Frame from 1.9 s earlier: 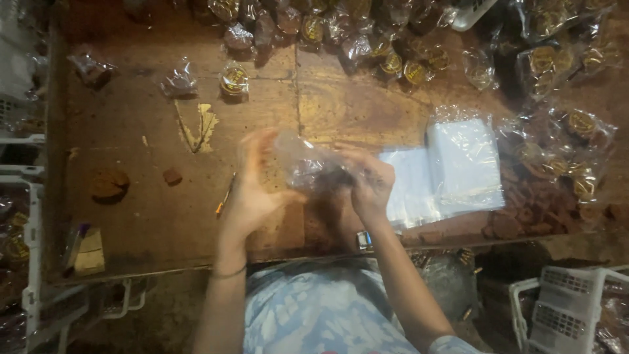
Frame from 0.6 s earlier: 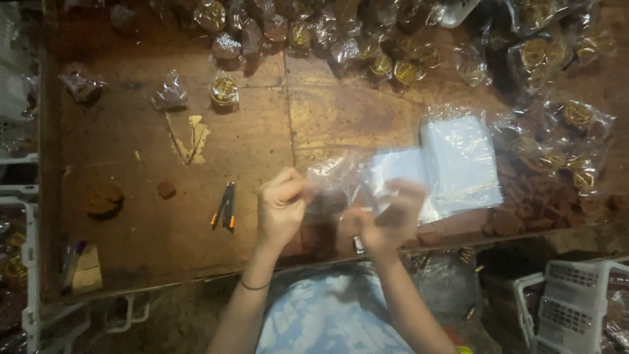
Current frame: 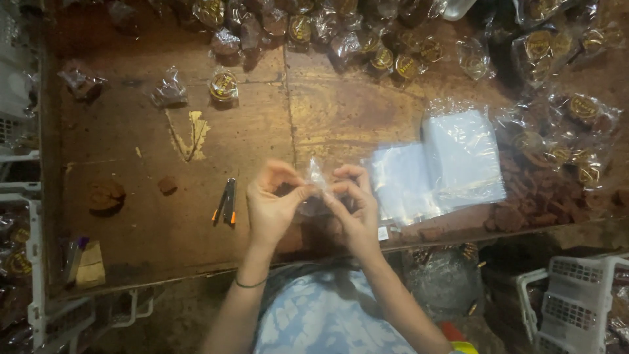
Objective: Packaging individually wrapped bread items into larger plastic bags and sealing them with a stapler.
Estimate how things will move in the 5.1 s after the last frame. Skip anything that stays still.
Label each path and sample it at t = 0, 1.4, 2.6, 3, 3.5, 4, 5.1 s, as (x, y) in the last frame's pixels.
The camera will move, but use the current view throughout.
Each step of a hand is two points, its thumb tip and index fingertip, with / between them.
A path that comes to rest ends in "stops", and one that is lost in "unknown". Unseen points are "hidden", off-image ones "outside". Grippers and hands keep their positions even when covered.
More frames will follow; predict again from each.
filled clear plastic bag: (316, 192) (312, 211) (294, 205) (295, 206) (407, 185) outside outside
orange and black stapler: (225, 203) (225, 203) (261, 191) (267, 191) (236, 205) (255, 216) hidden
left hand: (320, 186)/(301, 176) (274, 182)/(260, 175) (250, 164)/(264, 182) (256, 167)/(272, 196) (221, 168)/(233, 193) (250, 191)/(252, 212) unknown
right hand: (323, 194)/(326, 199) (330, 212)/(331, 211) (283, 211)/(293, 207) (301, 227)/(306, 190) (424, 185)/(419, 180) outside (409, 191)/(406, 196)

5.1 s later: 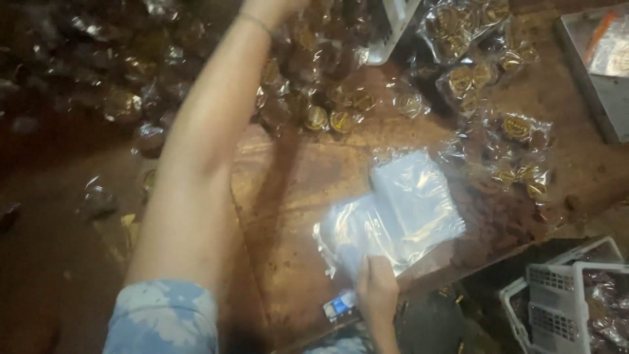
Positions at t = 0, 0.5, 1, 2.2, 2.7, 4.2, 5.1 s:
large clear plastic bag: hidden hidden hidden hidden hidden (362, 246) (429, 200)
wrapped round bread with gold label: hidden hidden hidden hidden hidden (290, 252) (275, 256)
right hand: (366, 262)/(365, 265) (373, 258)/(372, 268) (372, 265)/(370, 269) (377, 258)/(375, 265) (373, 263)/(371, 267) (352, 278)/(354, 281) (363, 224)/(377, 235)

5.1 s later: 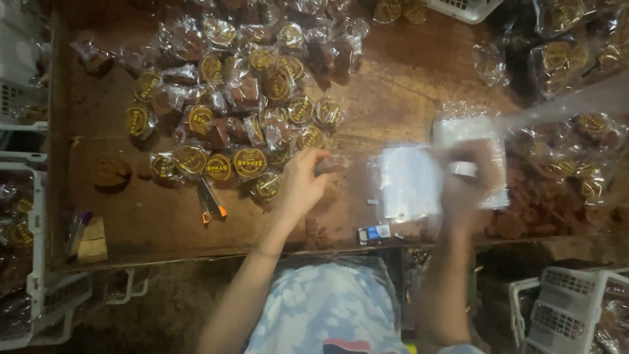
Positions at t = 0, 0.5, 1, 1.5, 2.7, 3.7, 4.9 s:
large clear plastic bag: (521, 128) (401, 125) (414, 133) (387, 139) (373, 152) (363, 132) (369, 137)
wrapped round bread with gold label: (330, 163) (322, 155) (327, 151) (311, 142) (343, 168) hidden (360, 151)
left hand: (333, 173)/(328, 156) (330, 168)/(324, 148) (335, 168)/(326, 149) (322, 177)/(327, 152) (351, 170)/(343, 148) (346, 158)/(339, 148) (339, 174)/(355, 125)
right hand: (438, 142)/(451, 153) (372, 172)/(364, 168) (389, 160)/(399, 156) (362, 167)/(359, 161) (362, 167)/(360, 160) (351, 176)/(351, 160) (364, 206)/(368, 209)

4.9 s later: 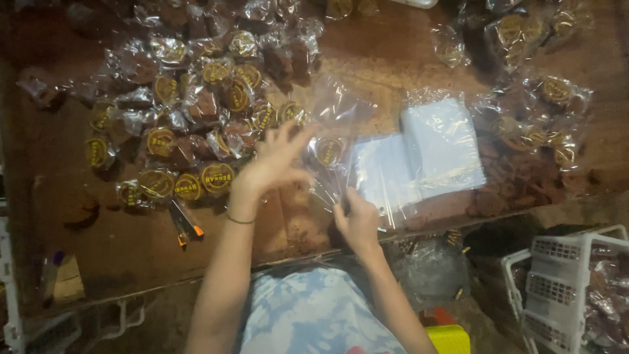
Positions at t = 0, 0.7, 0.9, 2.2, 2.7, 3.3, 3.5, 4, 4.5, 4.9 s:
large clear plastic bag: (336, 138) (333, 144) (333, 140) (325, 139) (326, 144) (334, 147) (326, 144) (302, 141) (321, 143) (329, 142)
wrapped round bread with gold label: (328, 150) (328, 150) (328, 150) (328, 150) (328, 150) (330, 152) (322, 159) (314, 160) (330, 157) (340, 144)
wrapped round bread with gold label: (292, 114) (281, 113) (284, 109) (288, 184) (314, 207) (325, 193) (329, 184) (297, 153) (308, 147) (315, 137)
left hand: (310, 179)/(319, 128) (305, 138)/(292, 127) (304, 143)/(292, 129) (287, 197)/(288, 174) (318, 209)/(295, 172) (333, 195)/(307, 148) (337, 178)/(312, 138) (319, 163)/(287, 142) (308, 196)/(299, 185) (330, 176)/(333, 167)
right hand: (341, 207)/(345, 210) (340, 204)/(343, 206) (339, 205)/(342, 207) (325, 191)/(323, 178) (319, 184)/(317, 180) (359, 145)/(349, 135) (332, 161)/(324, 140) (337, 197)/(340, 199) (330, 202)/(337, 214) (334, 213)/(338, 217)

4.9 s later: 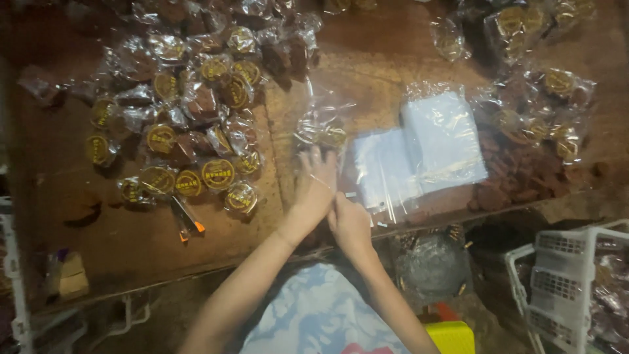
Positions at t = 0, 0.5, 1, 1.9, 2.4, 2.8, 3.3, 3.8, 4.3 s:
large clear plastic bag: (324, 136) (321, 131) (317, 138) (320, 132) (323, 124) (312, 148) (304, 147) (304, 148) (303, 165)
wrapped round bread with gold label: (333, 136) (333, 107) (307, 118) stops
wrapped round bread with gold label: (310, 130) (311, 95) (284, 109) stops
wrapped round bread with gold label: (241, 198) (241, 198) (223, 196) hidden hidden hidden hidden hidden hidden
left hand: (326, 169)/(328, 161) (335, 153)/(340, 138) (250, 211)/(243, 200) (251, 195)/(251, 177) (325, 178)/(317, 161) (307, 143)/(293, 130) (312, 151)/(301, 140) (303, 159)/(297, 142) (256, 181)/(229, 158)
right hand: (331, 207)/(335, 210) (331, 197)/(334, 203) (329, 200)/(330, 205) (317, 173)/(315, 168) (318, 180)/(318, 179) (294, 207)/(299, 215) (298, 124)/(299, 99) (291, 131)/(296, 100) (289, 136)/(294, 103)

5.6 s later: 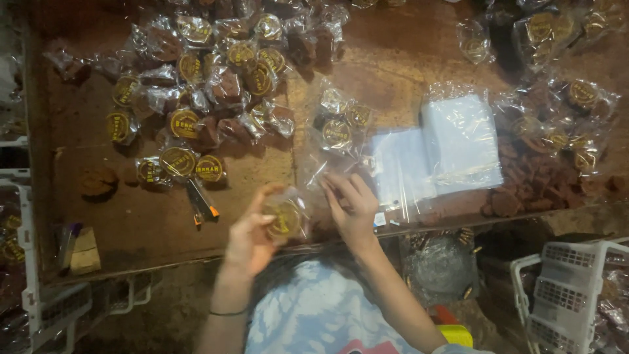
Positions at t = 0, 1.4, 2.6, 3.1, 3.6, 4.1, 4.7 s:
large clear plastic bag: (336, 136) (336, 141) (342, 139) (340, 141) (344, 127) (344, 127) (346, 120)
wrapped round bread with gold label: (284, 218) (336, 171) hidden hidden hidden (349, 141) hidden
wrapped round bread with gold label: hidden hidden hidden (273, 175) (280, 181) (308, 194) (313, 144)
left hand: (273, 213)/(281, 184) (349, 162)/(334, 160) (253, 141)/(243, 111) (213, 131)/(184, 121) (281, 190)/(271, 173) (296, 209)/(303, 188) (313, 163)/(304, 148)
right hand: (321, 186)/(323, 178) (329, 202)/(326, 199) (319, 128)/(327, 96) (320, 128)/(328, 96) (324, 165)/(331, 122) (333, 169)/(330, 167) (322, 173)/(312, 146)

